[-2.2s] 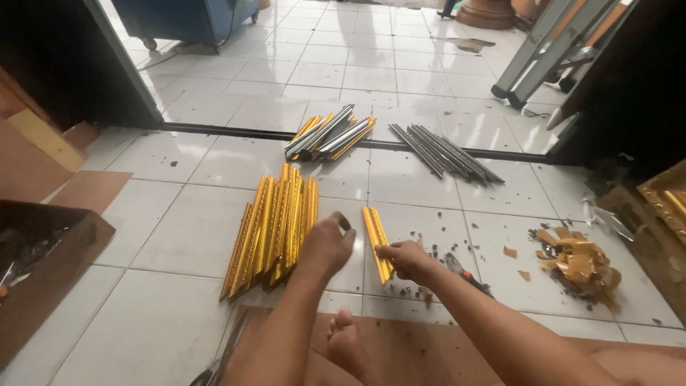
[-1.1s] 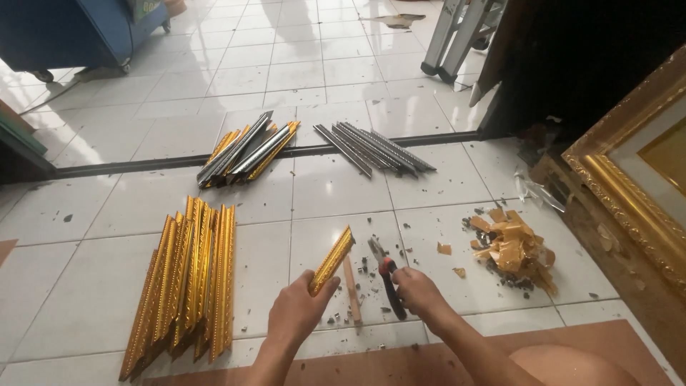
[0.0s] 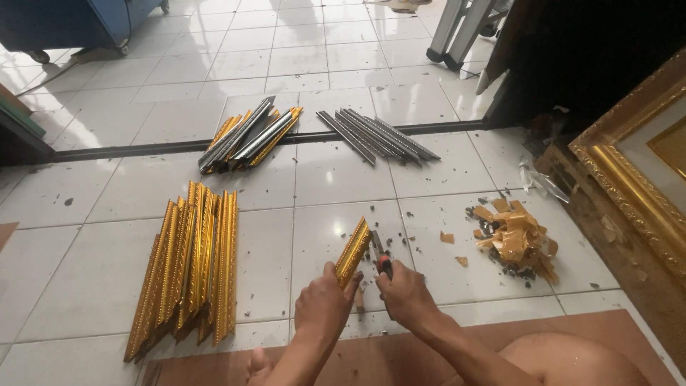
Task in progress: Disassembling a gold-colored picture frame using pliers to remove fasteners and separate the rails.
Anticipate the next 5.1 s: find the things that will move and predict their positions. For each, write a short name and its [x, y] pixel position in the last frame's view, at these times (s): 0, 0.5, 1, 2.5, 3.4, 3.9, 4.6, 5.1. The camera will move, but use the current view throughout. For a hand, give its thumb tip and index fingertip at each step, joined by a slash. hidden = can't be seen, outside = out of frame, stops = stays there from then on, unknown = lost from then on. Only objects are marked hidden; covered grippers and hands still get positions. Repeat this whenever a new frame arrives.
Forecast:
gold frame rail: [347, 263] [337, 265] [333, 268] [317, 238] [337, 252] [343, 252] [346, 262] [340, 258]
red and black pliers: [383, 263] [395, 269] [393, 254] [404, 233] [382, 244] [379, 247] [389, 256] [410, 224]
left hand: [358, 275]/[338, 281] [349, 269]/[331, 286] [344, 273]/[325, 284] [334, 255]/[324, 253] [346, 257]/[330, 247] [349, 261]/[334, 246] [352, 267]/[340, 263] [345, 260]/[336, 259]
right hand: [384, 274]/[379, 282] [395, 276]/[387, 276] [383, 277]/[386, 265] [402, 250]/[404, 252] [396, 246]/[386, 270] [382, 260]/[381, 280] [387, 268]/[383, 274] [401, 251]/[410, 253]

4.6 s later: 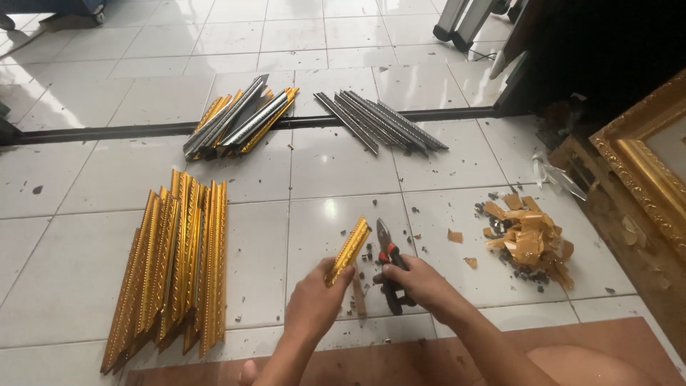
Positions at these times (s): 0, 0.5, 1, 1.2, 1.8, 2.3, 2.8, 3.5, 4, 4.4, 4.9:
gold frame rail: [342, 262] [335, 257] [330, 255] [329, 252] [332, 257] [332, 252] [341, 259] [343, 253] [348, 274] [332, 282] [361, 268]
red and black pliers: [390, 258] [416, 224] [428, 218] [413, 230] [380, 239] [373, 249] [378, 259] [408, 270] [423, 271] stops
left hand: [349, 268]/[335, 261] [342, 261]/[331, 256] [338, 258]/[326, 254] [337, 257]/[324, 257] [370, 286]/[322, 269] [338, 258]/[322, 262] [348, 263]/[331, 265] [342, 256]/[347, 279] [355, 267]/[363, 287] [323, 244]/[355, 273] [365, 267]/[370, 288]
right hand: [387, 268]/[381, 274] [402, 250]/[411, 252] [416, 233]/[425, 235] [406, 249]/[412, 254] [383, 255]/[383, 265] [374, 264]/[371, 277] [380, 269]/[370, 279] [413, 258]/[416, 254] [389, 234]/[384, 229] [384, 273]/[376, 259] [398, 235]/[390, 236]

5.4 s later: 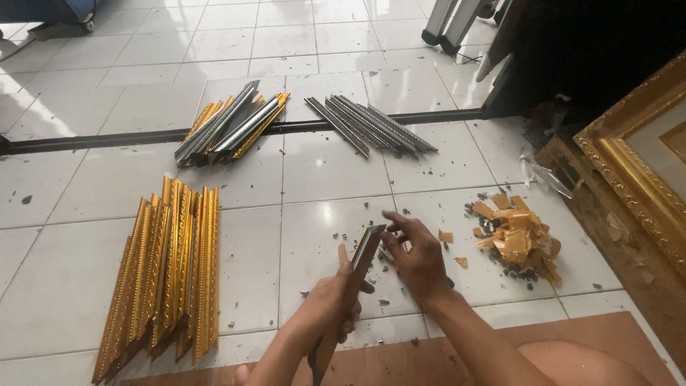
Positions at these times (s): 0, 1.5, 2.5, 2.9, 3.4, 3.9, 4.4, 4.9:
gold frame rail: [348, 292] [226, 265] [317, 279] [320, 280] [320, 276] [336, 292] [304, 280] [212, 269]
red and black pliers: [415, 269] [415, 269] [415, 269] [415, 269] [428, 237] [356, 277] [306, 253] [229, 259]
small wooden stick: [345, 263] [345, 263] [345, 263] [345, 263] [345, 263] [349, 266] [352, 268] [298, 253]
strip of brown tape: hidden [455, 196] [551, 211] hidden hidden hidden hidden hidden
left hand: [347, 256]/[371, 294] [192, 245]/[233, 252] [317, 249]/[330, 277] [323, 249]/[331, 270] [344, 267]/[333, 273] [360, 289]/[357, 279] [319, 259]/[317, 262] [242, 277]/[240, 265]
right hand: [383, 237]/[384, 214] [500, 192]/[489, 191] [557, 212]/[566, 208] [504, 192]/[523, 197] [424, 254]/[421, 250] [364, 281]/[356, 276] [358, 289]/[362, 279] [228, 376]/[221, 342]

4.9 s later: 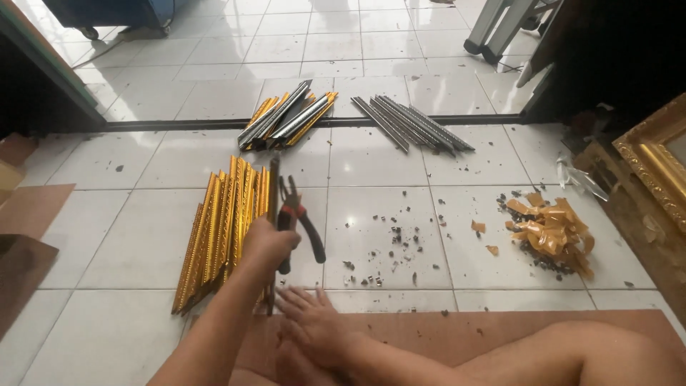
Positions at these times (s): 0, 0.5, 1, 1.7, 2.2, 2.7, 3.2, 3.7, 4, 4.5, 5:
gold frame rail: [272, 231] [294, 224] [262, 225] [302, 250] [324, 280] [317, 268] [325, 273] [349, 229] stops
red and black pliers: [295, 214] [302, 198] [278, 199] [320, 226] [345, 259] [339, 246] [347, 253] [367, 212] stops
small wooden stick: [346, 224] [301, 201] [276, 208] [319, 236] [342, 267] [343, 267] [344, 268] [366, 220] stops
heap of brown tape scraps: [551, 231] [551, 231] [551, 231] [551, 231] [551, 231] [551, 231] [551, 231] [551, 231] [551, 231] [558, 220] [568, 224]
small metal fasteners: [398, 247] [410, 235] [419, 225] [453, 225] [450, 221] [455, 220] [498, 204] [510, 214] [497, 212] [498, 240] [536, 241]
left hand: [296, 240]/[294, 230] [317, 209]/[305, 211] [283, 212]/[284, 215] [325, 237]/[313, 239] [345, 268]/[346, 272] [338, 255]/[338, 261] [345, 263]/[344, 267] [369, 224]/[369, 223] [369, 217]/[369, 221] [370, 222]/[367, 230] [371, 218]/[368, 222]
right hand: [282, 317]/[273, 295] [331, 288]/[336, 255] [348, 245]/[369, 212] [391, 251]/[405, 212] [439, 289]/[426, 248] [424, 286]/[412, 248] [439, 225]/[459, 197] [442, 203]/[463, 180] [378, 212]/[385, 186] [458, 192]/[490, 170] [437, 279]/[431, 237]

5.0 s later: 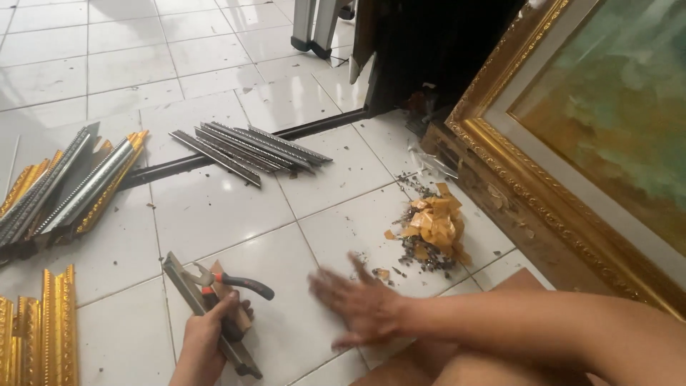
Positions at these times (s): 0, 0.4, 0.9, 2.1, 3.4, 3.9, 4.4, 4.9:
gold frame rail: [209, 315] [211, 313] [211, 320] [212, 316] [218, 337] outside [248, 370] outside
red and black pliers: [223, 287] [227, 287] [224, 290] [223, 287] [238, 306] [294, 339] [325, 343] [325, 343]
small wooden stick: [232, 296] [234, 297] [234, 298] [233, 294] [235, 326] outside outside outside
heap of brown tape scraps: [434, 225] [447, 210] [480, 209] [463, 214] stops
small metal fasteners: [413, 252] [422, 207] [435, 237] [441, 230] stops
left hand: [232, 296]/[233, 297] [233, 293]/[236, 296] [234, 296]/[238, 302] [234, 294]/[241, 297] [246, 323]/[242, 312] [248, 378]/[253, 359] [215, 339]/[238, 329] outside
right hand: [332, 343]/[313, 286] [390, 262]/[380, 217] [415, 221]/[420, 220] [309, 270]/[304, 230] [282, 261]/[274, 278] [313, 343]/[294, 332] [242, 372]/[255, 344] outside

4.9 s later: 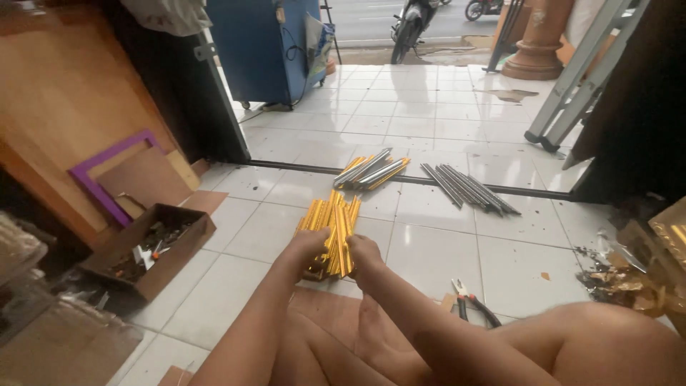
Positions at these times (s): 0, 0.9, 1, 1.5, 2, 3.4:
gold frame rail: [342, 238] [363, 229] [356, 230] [325, 224] [370, 237] hidden
left hand: [332, 228]/[315, 235] [348, 235]/[351, 235] [350, 238]/[348, 242] [313, 248]/[314, 249] [362, 248]/[363, 246] [327, 222]/[324, 247]
right hand: [347, 236]/[351, 237] [454, 230]/[450, 234] [447, 231]/[445, 238] [401, 227]/[409, 243] [384, 223]/[402, 246] [331, 228]/[338, 251]

